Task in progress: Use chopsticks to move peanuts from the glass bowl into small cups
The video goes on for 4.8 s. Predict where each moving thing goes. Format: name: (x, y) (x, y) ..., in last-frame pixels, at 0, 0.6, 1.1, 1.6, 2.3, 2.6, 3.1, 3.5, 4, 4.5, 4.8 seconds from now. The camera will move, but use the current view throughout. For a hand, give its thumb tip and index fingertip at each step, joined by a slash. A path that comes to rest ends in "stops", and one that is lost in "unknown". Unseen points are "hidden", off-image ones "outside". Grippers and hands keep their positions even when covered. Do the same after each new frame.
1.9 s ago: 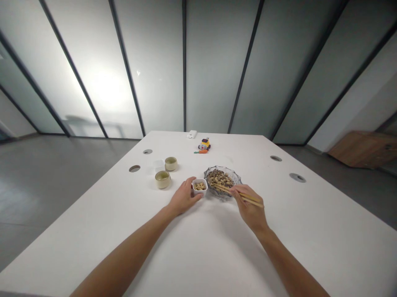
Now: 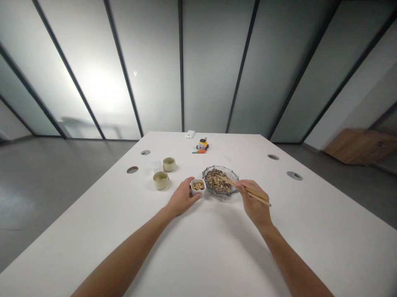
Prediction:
pair of wooden chopsticks: (244, 190) (235, 180) (249, 177) (250, 163) (240, 169) (244, 171) (239, 182) (239, 182) (247, 178) (246, 179) (256, 178)
right hand: (239, 184)/(234, 186) (231, 175)/(230, 180) (241, 168)/(240, 178) (240, 156)/(239, 164) (232, 165)/(231, 171) (243, 164)/(239, 170) (233, 177)/(231, 179) (234, 178)/(231, 180) (244, 172)/(240, 175) (241, 173)/(239, 177) (255, 167)/(249, 177)

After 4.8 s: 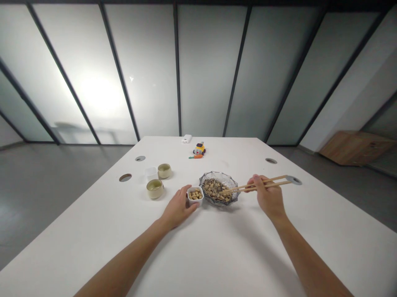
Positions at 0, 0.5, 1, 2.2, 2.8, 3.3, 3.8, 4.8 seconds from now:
pair of wooden chopsticks: (256, 186) (246, 188) (256, 184) (250, 186) (245, 187) (252, 186) (242, 187) (244, 203)
small white square cup with peanuts: (195, 196) (195, 196) (195, 196) (195, 196) (195, 196) (195, 196) (195, 197) (208, 212)
left hand: (196, 204)/(192, 187) (196, 204)/(192, 187) (196, 204)/(192, 187) (196, 204)/(191, 187) (195, 204)/(191, 187) (196, 204)/(192, 187) (196, 205)/(192, 187) (204, 225)/(206, 200)
right hand: (254, 174)/(248, 185) (241, 182)/(237, 185) (253, 174)/(248, 183) (251, 175)/(247, 185) (239, 183)/(235, 185) (250, 175)/(244, 185) (240, 181)/(235, 185) (206, 225)/(204, 200)

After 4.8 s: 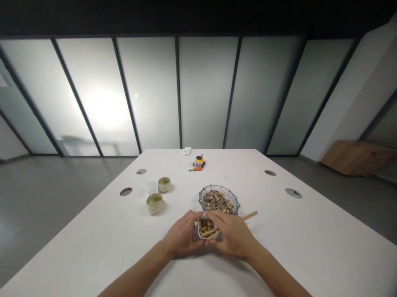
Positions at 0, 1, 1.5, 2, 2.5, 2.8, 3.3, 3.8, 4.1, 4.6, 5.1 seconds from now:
pair of wooden chopsticks: (243, 219) (313, 220) (306, 213) (254, 204) (258, 208) (242, 212) (234, 213) (235, 213) (233, 213) (250, 210) (241, 214)
small white square cup with peanuts: (208, 229) (281, 201) (276, 202) stops
round green ceramic cup: (155, 204) (155, 204) (155, 204) (159, 206) (188, 212) stops
left hand: (204, 243)/(206, 216) (199, 225)/(201, 211) (168, 207)/(163, 192) (164, 209)/(155, 196) (192, 219)/(183, 200) (191, 221)/(186, 202) (192, 221)/(187, 203) stops
right hand: (206, 243)/(203, 215) (272, 198)/(281, 204) (277, 193)/(281, 196) (257, 193)/(250, 205) (250, 197)/(247, 203) (235, 207)/(233, 210) (226, 208)/(227, 211) (227, 209)/(226, 210) (227, 209)/(225, 211) (241, 200)/(239, 203) (233, 208)/(232, 212)

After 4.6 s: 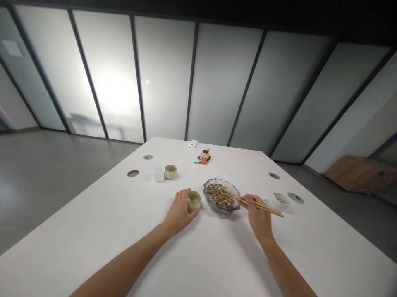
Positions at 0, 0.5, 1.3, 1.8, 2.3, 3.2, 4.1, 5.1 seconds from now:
pair of wooden chopsticks: (254, 205) (245, 207) (242, 207) (247, 205) (258, 209) (249, 205) (234, 211) (248, 206)
right hand: (247, 194)/(243, 198) (239, 201)/(236, 204) (235, 202)/(233, 205) (242, 199)/(238, 201) (248, 199)/(244, 200) (244, 198)/(240, 201) (229, 206)/(224, 208) (241, 200)/(238, 203)

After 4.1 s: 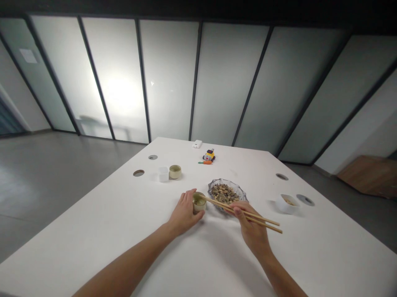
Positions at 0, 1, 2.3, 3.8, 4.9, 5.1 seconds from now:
pair of wooden chopsticks: (241, 213) (255, 207) (248, 215) (253, 208) (251, 207) (250, 206)
right hand: (235, 207)/(230, 209) (248, 201)/(244, 204) (242, 206)/(236, 209) (247, 200)/(243, 204) (244, 202)/(240, 202) (245, 202)/(240, 203)

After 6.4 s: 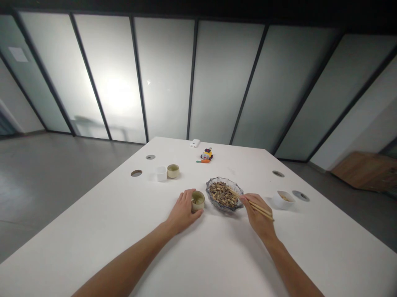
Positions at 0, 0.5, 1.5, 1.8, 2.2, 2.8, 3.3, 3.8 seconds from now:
right hand: (243, 197)/(239, 199) (250, 194)/(246, 196) (240, 200)/(236, 201) (242, 199)/(239, 200) (238, 202)/(232, 204) (242, 198)/(239, 200) (241, 199)/(238, 200) (245, 197)/(241, 200)

